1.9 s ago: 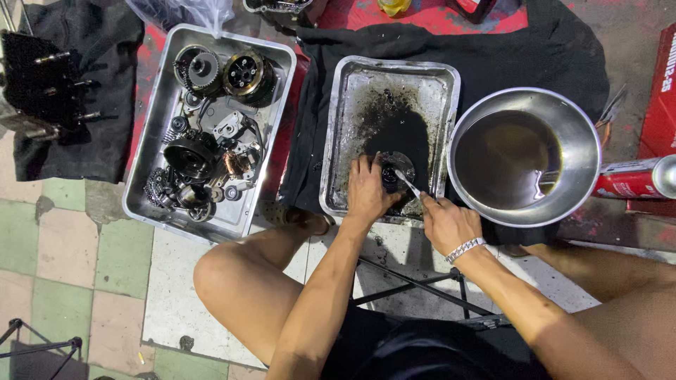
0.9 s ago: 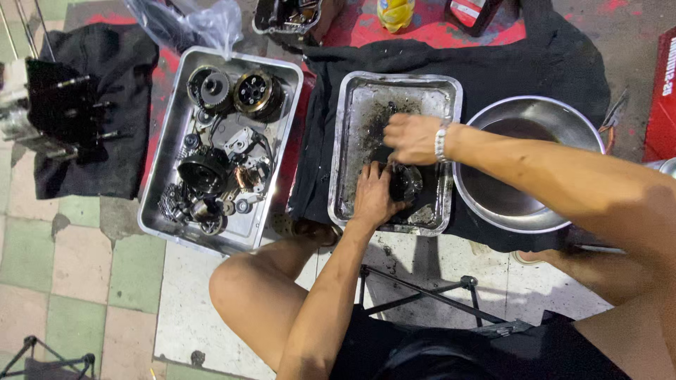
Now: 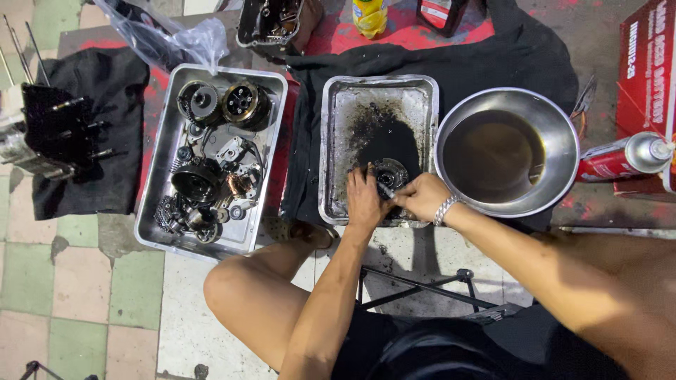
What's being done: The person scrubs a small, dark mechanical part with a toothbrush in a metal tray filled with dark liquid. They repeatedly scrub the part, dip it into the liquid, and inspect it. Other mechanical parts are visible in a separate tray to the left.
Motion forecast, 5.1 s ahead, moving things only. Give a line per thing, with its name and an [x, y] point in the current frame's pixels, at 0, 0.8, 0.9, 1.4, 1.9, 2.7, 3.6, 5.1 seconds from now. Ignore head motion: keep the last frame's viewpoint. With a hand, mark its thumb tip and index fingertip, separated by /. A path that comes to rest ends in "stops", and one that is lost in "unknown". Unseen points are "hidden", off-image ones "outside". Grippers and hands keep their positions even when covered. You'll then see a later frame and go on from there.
dark round metal gear part: [388, 176] [372, 174] [371, 175] [372, 172] [367, 164] [375, 170] [380, 171] [365, 147]
toothbrush: [389, 191] [411, 185] [412, 189] [391, 188] [382, 168] [390, 188] [413, 199] [414, 170]
left hand: [396, 200]/[368, 163] [354, 176]/[347, 171] [354, 179]/[347, 174] [376, 179]/[367, 176] [375, 179]/[368, 175] [378, 177]/[367, 173] [378, 175]/[367, 170] [357, 153]/[358, 149]
right hand: [395, 199]/[397, 199] [423, 208]/[423, 195] [418, 205]/[416, 191] [394, 214]/[392, 196] [386, 199]/[387, 182] [383, 221]/[388, 217] [411, 223]/[415, 201] [423, 193]/[418, 173]

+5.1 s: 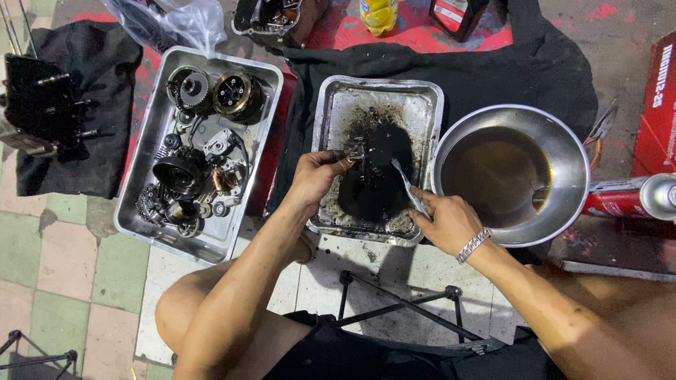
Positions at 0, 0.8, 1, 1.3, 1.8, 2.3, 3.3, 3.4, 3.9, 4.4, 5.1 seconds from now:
dark round metal gear part: [359, 157] [360, 159] [365, 160] [366, 138] [360, 164] [362, 161] [365, 164] [365, 162] [366, 163] [362, 158] [441, 174]
toothbrush: [409, 187] [407, 189] [406, 190] [406, 189] [406, 191] [405, 189] [403, 192] [405, 192] [409, 194] [410, 193] [497, 190]
left hand: [350, 163]/[352, 158] [352, 165]/[353, 156] [352, 165]/[354, 157] [348, 156]/[351, 144] [357, 166]/[358, 165] [355, 164]/[357, 160] [357, 160]/[357, 160] [358, 158]/[359, 161] [361, 160]/[358, 165] [359, 156]/[357, 159] [427, 177]/[423, 167]
right hand: [415, 214]/[413, 190] [412, 215]/[409, 190] [412, 215]/[409, 191] [411, 214]/[409, 190] [411, 215]/[408, 191] [410, 212]/[407, 188] [409, 216]/[404, 191] [412, 217]/[407, 191] [417, 219]/[412, 195] [417, 217]/[412, 193] [493, 218]/[502, 194]

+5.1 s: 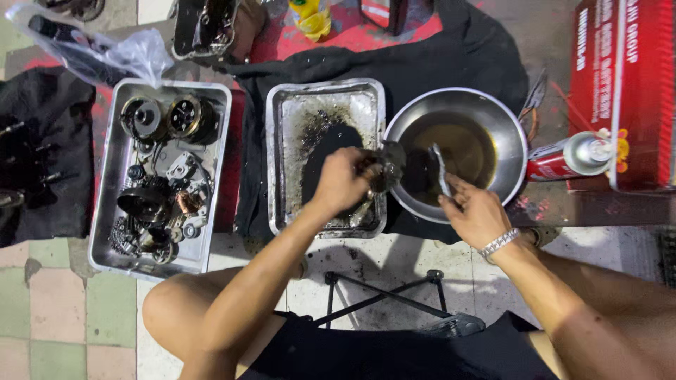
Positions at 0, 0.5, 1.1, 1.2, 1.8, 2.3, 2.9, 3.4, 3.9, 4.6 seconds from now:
dark round metal gear part: [388, 166] [440, 164] [430, 164] stops
toothbrush: [441, 172] [481, 176] [471, 172] [467, 169] [444, 159] stops
left hand: [374, 170]/[371, 161] [429, 166]/[430, 162] [359, 139]/[354, 137] [325, 124]/[318, 125] [319, 123]/[312, 117] [320, 121]/[316, 112] [323, 121]/[327, 111] [317, 118]/[312, 110] [319, 124]/[316, 114] [314, 125]/[314, 123]
right hand: [441, 200]/[448, 176] [479, 200]/[485, 182] [470, 194]/[476, 177] [466, 192]/[473, 176] [447, 182]/[453, 164] [444, 183]/[453, 163] [447, 186]/[456, 162] [453, 182]/[461, 164] [451, 185]/[457, 167] [449, 187]/[454, 166]

